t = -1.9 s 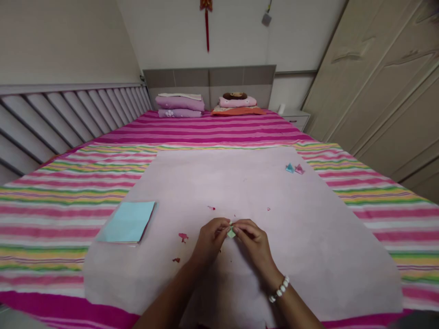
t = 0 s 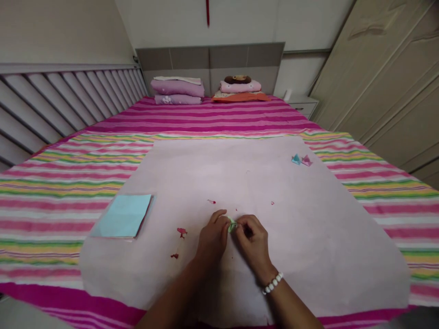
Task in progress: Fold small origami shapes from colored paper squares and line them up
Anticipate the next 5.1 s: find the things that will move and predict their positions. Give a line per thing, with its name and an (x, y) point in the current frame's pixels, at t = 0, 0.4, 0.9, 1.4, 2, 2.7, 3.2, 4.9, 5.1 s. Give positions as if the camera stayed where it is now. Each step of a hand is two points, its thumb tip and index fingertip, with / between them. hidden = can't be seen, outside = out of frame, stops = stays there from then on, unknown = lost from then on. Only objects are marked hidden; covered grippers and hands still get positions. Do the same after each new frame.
small green origami boat: (232, 226) (231, 224) (229, 223) (226, 221) (227, 222) (227, 220) (229, 218) (284, 158) (285, 160)
left hand: (225, 224)/(231, 227) (224, 224)/(231, 226) (224, 224)/(228, 224) (221, 224)/(226, 220) (220, 223)/(230, 221) stops
right hand: (239, 224)/(237, 228) (238, 225)/(235, 224) (234, 224)/(231, 227) (234, 223)/(232, 226) (233, 223)/(231, 227) (234, 224)/(231, 227) (234, 225)/(230, 227) (284, 158)/(287, 156) (280, 165)/(282, 164)

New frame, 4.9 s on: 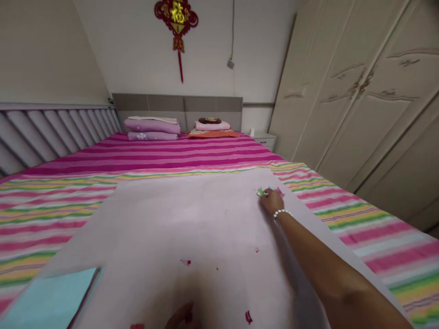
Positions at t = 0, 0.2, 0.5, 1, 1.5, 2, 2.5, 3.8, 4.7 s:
light blue paper sheet: (51, 300) (51, 300) (51, 300) (51, 300) (51, 300) (51, 300) (51, 300) (51, 300) (43, 313)
right hand: (261, 192)/(263, 189) (259, 200)/(260, 199) (225, 310)/(222, 300) outside outside outside outside outside outside

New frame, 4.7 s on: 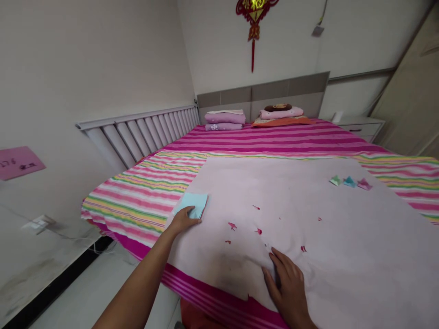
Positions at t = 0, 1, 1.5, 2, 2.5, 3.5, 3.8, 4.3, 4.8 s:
light blue paper sheet: (192, 204) (183, 186) (251, 227) (281, 261) (282, 274) (268, 245) (265, 241) (275, 253) (281, 264)
left hand: (201, 220)/(196, 207) (172, 186)/(177, 188) (237, 208)/(241, 211) (285, 239)/(280, 225) (286, 260)/(283, 259) (272, 250)/(277, 250) (275, 255)/(282, 255) (279, 262)/(276, 268) (276, 262)/(262, 250)
right hand: (267, 268)/(269, 255) (266, 269)/(268, 254) (281, 251)/(288, 228) (288, 250)/(282, 241) (297, 247)/(303, 256) (291, 275)/(279, 261) (287, 269)/(283, 268) (285, 262)/(286, 246) (280, 262)/(277, 251)

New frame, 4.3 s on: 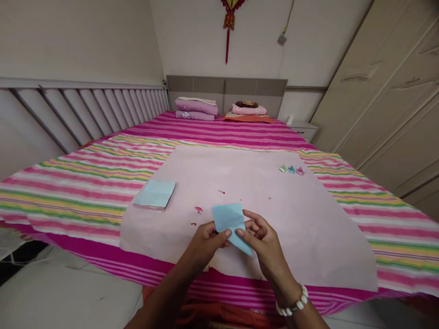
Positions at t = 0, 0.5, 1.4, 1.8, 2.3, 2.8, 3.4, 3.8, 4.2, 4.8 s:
light blue paper sheet: (231, 225) (235, 232) (238, 240) (241, 242) (238, 235) (234, 235) (236, 247) (235, 248) (237, 247) (235, 238)
left hand: (234, 231)/(232, 237) (231, 232)/(221, 225) (231, 232)/(228, 234) (232, 233)/(224, 243) (227, 228)/(221, 239) (227, 227)/(223, 239) (233, 234)/(226, 247) (232, 234)/(235, 248) (231, 235)/(229, 245) (232, 231)/(230, 235)
right hand: (237, 230)/(240, 219) (234, 231)/(233, 223) (234, 228)/(241, 212) (239, 216)/(244, 224) (232, 235)/(232, 234) (233, 227)/(237, 241) (242, 221)/(240, 235) (238, 227)/(237, 230) (238, 233)/(238, 217) (231, 236)/(231, 234)

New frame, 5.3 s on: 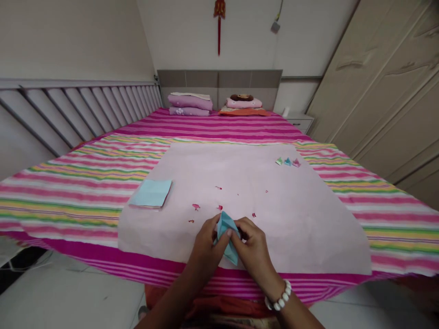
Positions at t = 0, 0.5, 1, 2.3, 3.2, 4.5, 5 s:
light blue paper sheet: (228, 236) (227, 237) (228, 231) (230, 223) (231, 231) stops
left hand: (230, 232)/(228, 219) (220, 236)/(228, 224) (219, 237)/(227, 228) (232, 230)/(231, 232) (228, 233)/(229, 229) (226, 234)/(223, 223) (224, 235)/(230, 233)
right hand: (230, 229)/(222, 227) (235, 229)/(231, 226) (236, 223)/(233, 216) (232, 227)/(234, 220) (230, 233)/(232, 239) (233, 234)/(233, 231) (240, 235)/(233, 228)

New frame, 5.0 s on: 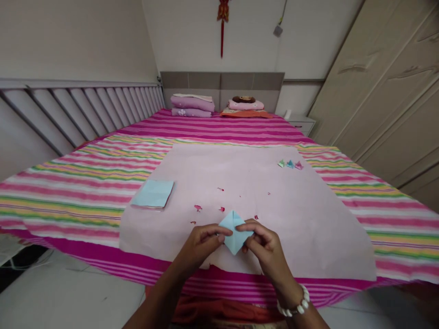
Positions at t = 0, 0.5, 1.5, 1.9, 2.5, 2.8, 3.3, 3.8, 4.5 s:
light blue paper sheet: (234, 232) (232, 232) (229, 246) (232, 239) (236, 237) (235, 237) (236, 225) (236, 225) (237, 229)
left hand: (228, 238)/(233, 236) (229, 237)/(231, 231) (230, 237)/(226, 241) (231, 235)/(228, 222) (231, 233)/(225, 244) (232, 234)/(226, 244) (232, 228)/(229, 217) (227, 227)/(231, 212) (234, 232)/(236, 221)
right hand: (244, 238)/(237, 231) (236, 237)/(237, 229) (234, 240)/(237, 250) (236, 236)/(240, 245) (240, 228)/(242, 239) (239, 230)/(238, 235) (237, 229)/(231, 230) (238, 228)/(232, 228) (242, 229)/(234, 228)

